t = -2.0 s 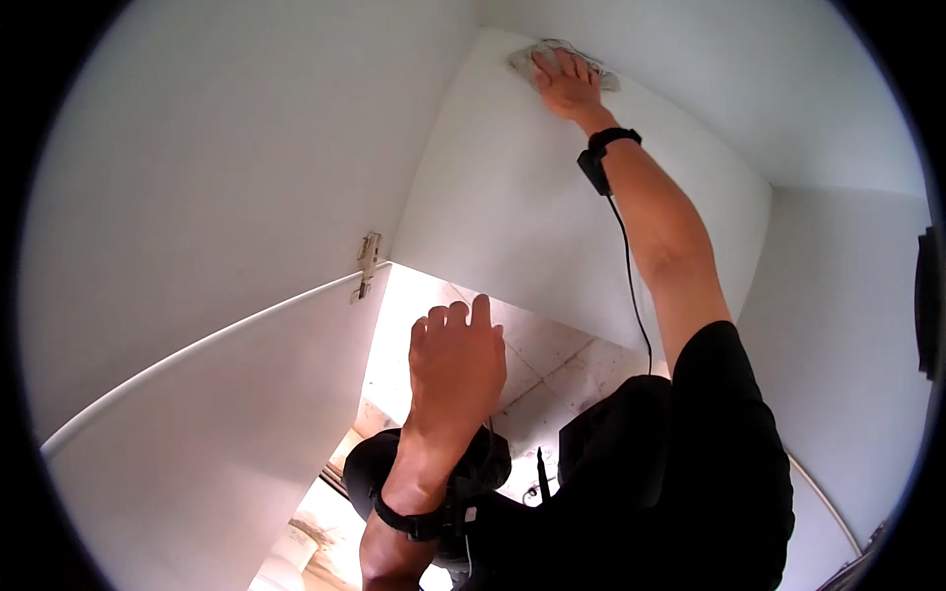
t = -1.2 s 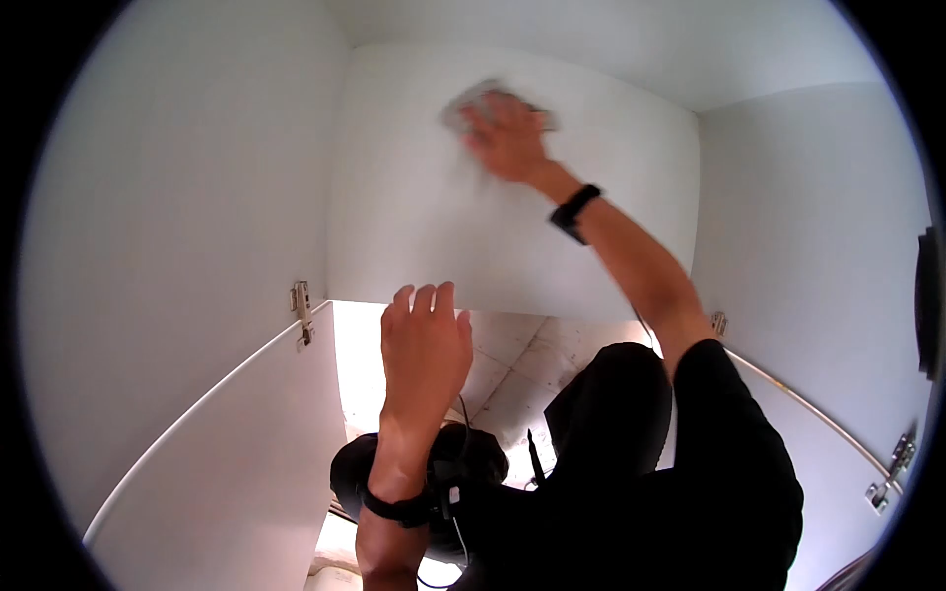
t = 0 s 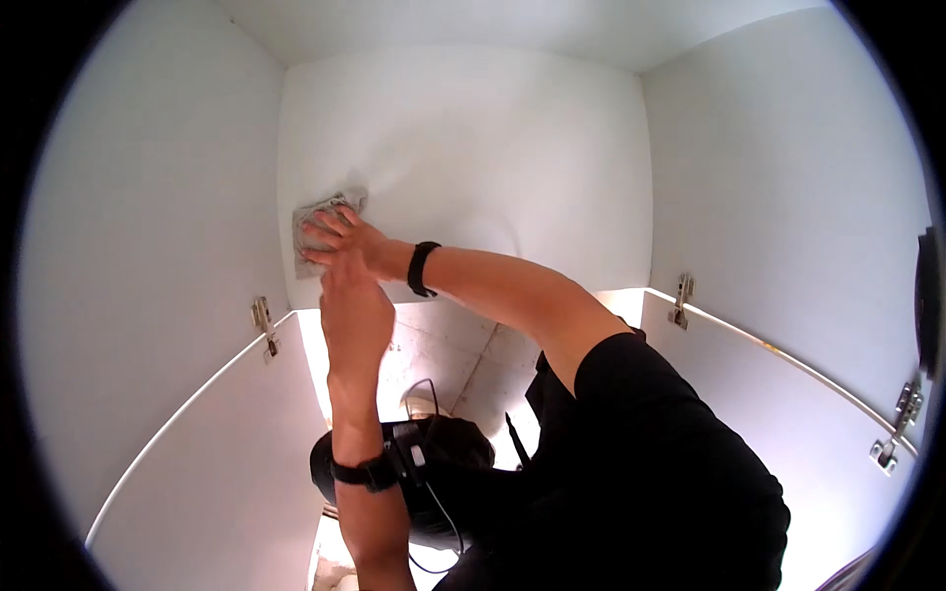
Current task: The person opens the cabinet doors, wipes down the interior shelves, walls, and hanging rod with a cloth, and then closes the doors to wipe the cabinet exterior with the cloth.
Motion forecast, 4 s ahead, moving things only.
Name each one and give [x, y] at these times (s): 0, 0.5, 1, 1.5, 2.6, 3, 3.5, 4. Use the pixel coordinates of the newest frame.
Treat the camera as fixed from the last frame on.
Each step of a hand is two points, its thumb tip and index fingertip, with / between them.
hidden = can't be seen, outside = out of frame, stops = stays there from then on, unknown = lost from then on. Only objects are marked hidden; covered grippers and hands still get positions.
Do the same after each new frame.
grey cleaning cloth: [325, 230] [372, 229] [626, 203] [400, 131] [520, 200] [347, 226] [442, 166] [553, 244]
left hand: [380, 285]/[374, 261] [404, 244]/[367, 220] [645, 232]/[648, 201] [391, 157]/[398, 127] [498, 208]/[540, 210] [346, 240]/[370, 230] [425, 174]/[440, 153] [547, 234]/[565, 242]
right hand: [341, 275]/[311, 255] [462, 183]/[439, 182] [722, 221]/[707, 207] [653, 194]/[633, 186] [651, 193]/[635, 185] [657, 208]/[636, 200] [658, 211]/[643, 205] [660, 226]/[648, 218]

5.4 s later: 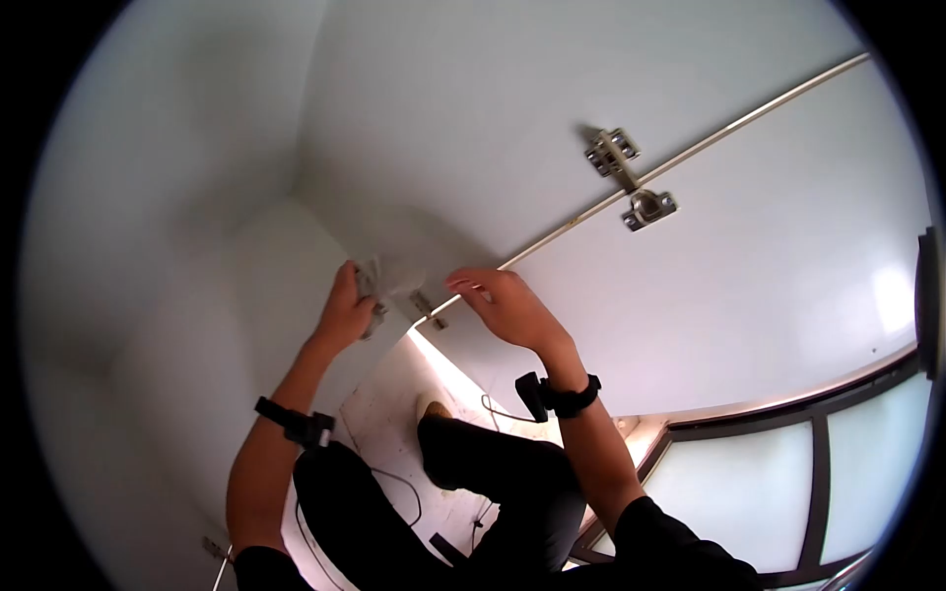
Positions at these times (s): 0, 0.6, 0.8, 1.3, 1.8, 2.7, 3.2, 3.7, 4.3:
grey cleaning cloth: [378, 291] [550, 175] [640, 146] [601, 132] [645, 176] [440, 279] [436, 286] [593, 29] hidden
left hand: [375, 296]/[364, 265] [540, 219]/[536, 173] [626, 180]/[664, 155] [565, 129]/[606, 110] [620, 171]/[668, 154] [455, 301]/[448, 275] [454, 299]/[441, 280] [616, 82]/[632, 26] unknown
right hand: [469, 289]/[457, 283] [686, 284]/[682, 266] [708, 283]/[721, 257] [701, 289]/[709, 265] [694, 288]/[704, 268] [691, 274]/[685, 252] [690, 274]/[686, 258] [731, 315]/[740, 283] [704, 328]/[716, 297]

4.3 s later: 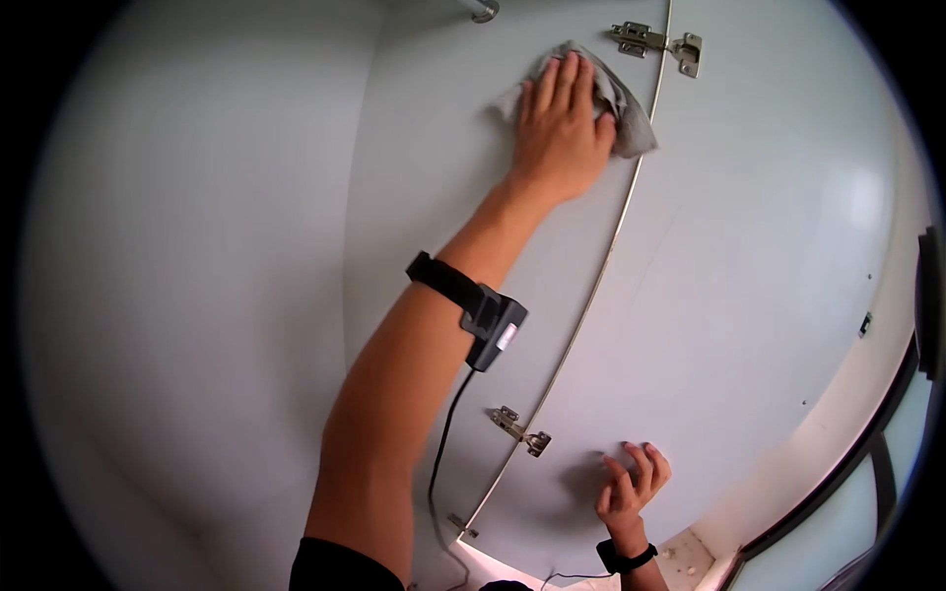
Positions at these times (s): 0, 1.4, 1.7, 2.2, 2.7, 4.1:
grey cleaning cloth: [588, 103] [522, 166] [420, 175] [514, 261] [362, 269] [431, 408]
left hand: [611, 116]/[587, 62] [558, 193]/[556, 139] [439, 179]/[424, 145] [541, 292]/[543, 242] [371, 265]/[361, 252] [454, 426]/[438, 393]
right hand: [618, 484]/[615, 463] [618, 480]/[614, 462] [621, 481]/[615, 458] [617, 478]/[612, 449] [579, 418]/[563, 377] [547, 397]/[556, 360]

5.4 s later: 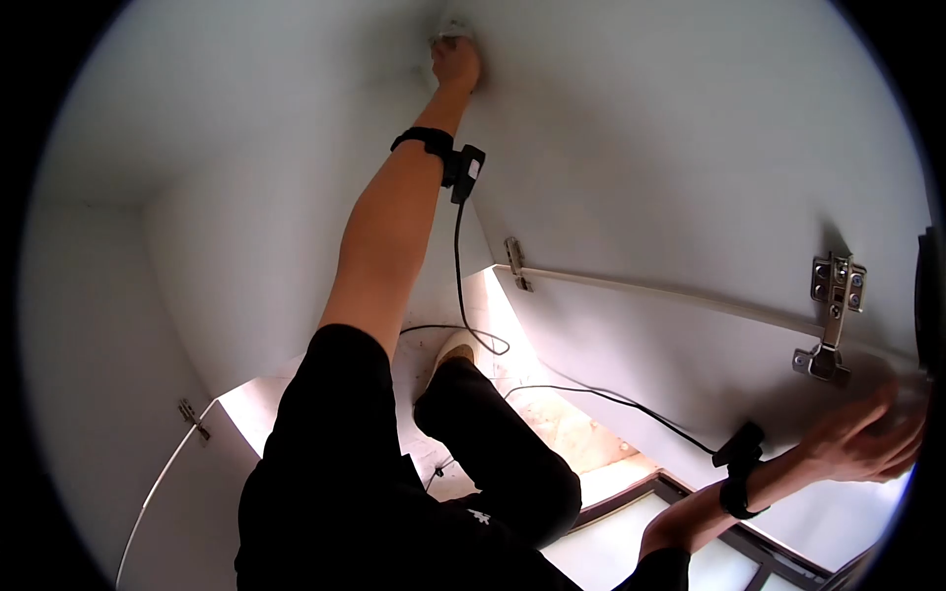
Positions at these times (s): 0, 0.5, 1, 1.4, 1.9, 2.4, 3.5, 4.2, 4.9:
grey cleaning cloth: [455, 35] [499, 248] [295, 251] [207, 288] [135, 430] hidden hidden hidden hidden
left hand: [468, 34]/[446, 37] [498, 231]/[499, 236] [253, 235]/[288, 209] [166, 389]/[173, 361] outside unknown

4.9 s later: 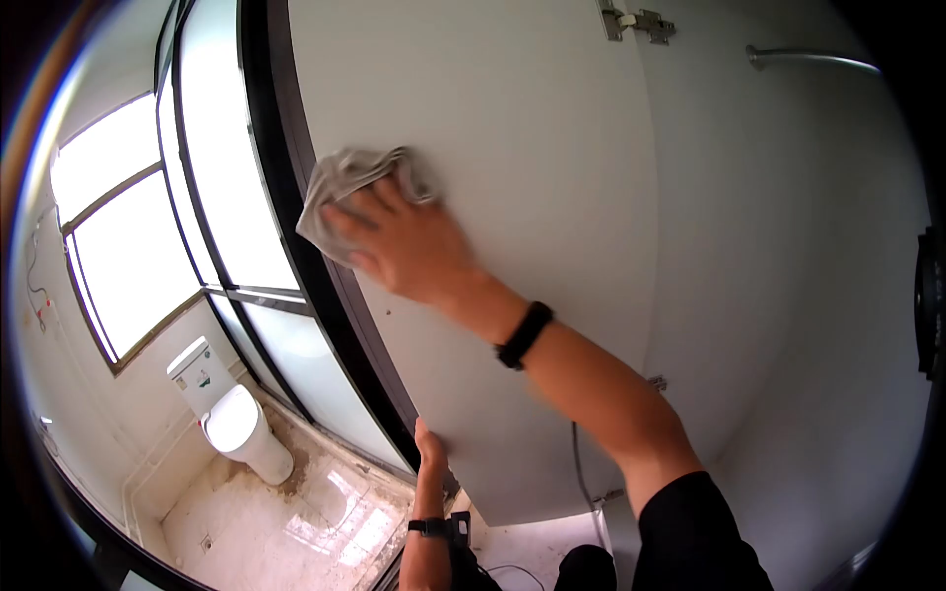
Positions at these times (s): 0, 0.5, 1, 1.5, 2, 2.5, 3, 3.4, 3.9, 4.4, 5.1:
grey cleaning cloth: [362, 195] [585, 83] [351, 246] [646, 196] [496, 328] [545, 366] [486, 395] [494, 467] [601, 415] [601, 455] [585, 432]
white cabinet door: [495, 222] [499, 235] [501, 235] [483, 305] [499, 356] [476, 328] [492, 351] [433, 359] [401, 369] [411, 363] [404, 354]
left hand: [428, 412]/[442, 407] [427, 425]/[446, 421] [427, 423]/[442, 420] [427, 414]/[434, 404] [428, 416]/[438, 408] [432, 409]/[443, 400] [422, 439]/[440, 435] [426, 449]/[451, 439] [437, 440]/[459, 429] [441, 443]/[462, 433] [436, 448]/[457, 437]
right hand: [361, 251]/[344, 207] [531, 90]/[555, 50] [359, 316]/[325, 278] [622, 208]/[620, 171] [467, 375]/[459, 343] [520, 403]/[517, 374] [463, 428]/[466, 408] [480, 489]/[475, 472] [583, 417]/[602, 411] [597, 453]/[613, 453] [549, 450]/[564, 432]

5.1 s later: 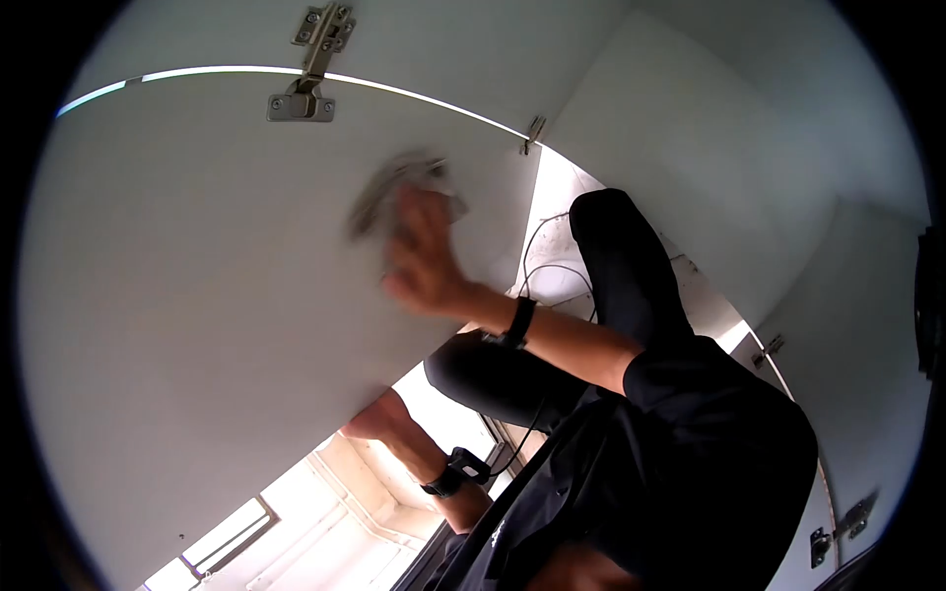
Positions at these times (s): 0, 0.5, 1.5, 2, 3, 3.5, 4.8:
grey cleaning cloth: [405, 195] [456, 257] [439, 330] [441, 391] [347, 479] outside hidden
white cabinet door: [244, 295] [240, 302] [237, 359] [155, 428] [118, 527] stops
left hand: [326, 397]/[323, 361] [327, 400]/[321, 364] [327, 405]/[322, 372] [347, 403]/[346, 368] [322, 462]/[341, 447] [237, 542]/[244, 532] [232, 581]/[237, 575]
right hand: [390, 275]/[378, 237] [422, 295]/[449, 251] [438, 298]/[426, 313] [431, 352]/[405, 357] [335, 464]/[320, 459] outside unknown

